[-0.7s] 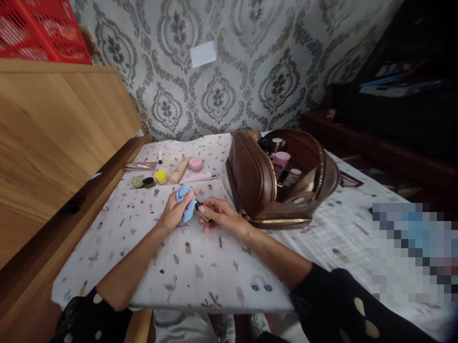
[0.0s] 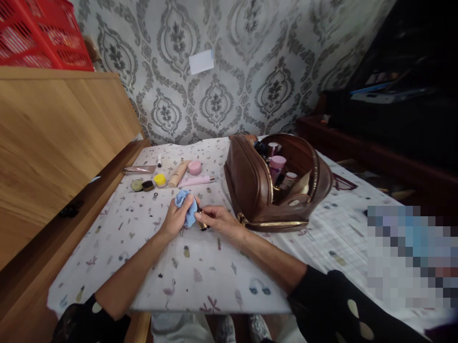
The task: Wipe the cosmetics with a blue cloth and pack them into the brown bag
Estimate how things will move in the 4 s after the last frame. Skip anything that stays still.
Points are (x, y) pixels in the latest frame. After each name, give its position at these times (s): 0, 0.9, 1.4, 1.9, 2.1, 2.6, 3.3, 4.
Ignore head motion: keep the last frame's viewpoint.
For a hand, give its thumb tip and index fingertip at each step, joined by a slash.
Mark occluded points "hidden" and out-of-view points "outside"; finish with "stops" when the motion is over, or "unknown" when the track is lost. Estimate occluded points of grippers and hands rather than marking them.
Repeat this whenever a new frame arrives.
blue cloth: (187, 207) (190, 209) (186, 211) (184, 207) (208, 218) (277, 241) stops
gold-capped cosmetic bottle: (202, 219) (204, 201) (203, 208) (208, 209) (264, 195) (366, 142) (295, 181) hidden
left hand: (193, 194)/(198, 204) (197, 196)/(195, 208) (201, 199)/(201, 205) (197, 194)/(196, 195) (227, 207)/(229, 208) (263, 245)/(287, 214) (262, 245)/(289, 213) (253, 241)/(293, 207)
right hand: (193, 214)/(199, 223) (201, 203)/(204, 203) (205, 202)/(204, 199) (212, 209)/(203, 204) (274, 196)/(268, 182) (376, 133)/(388, 105) (298, 182)/(288, 181) (300, 192)/(296, 202)

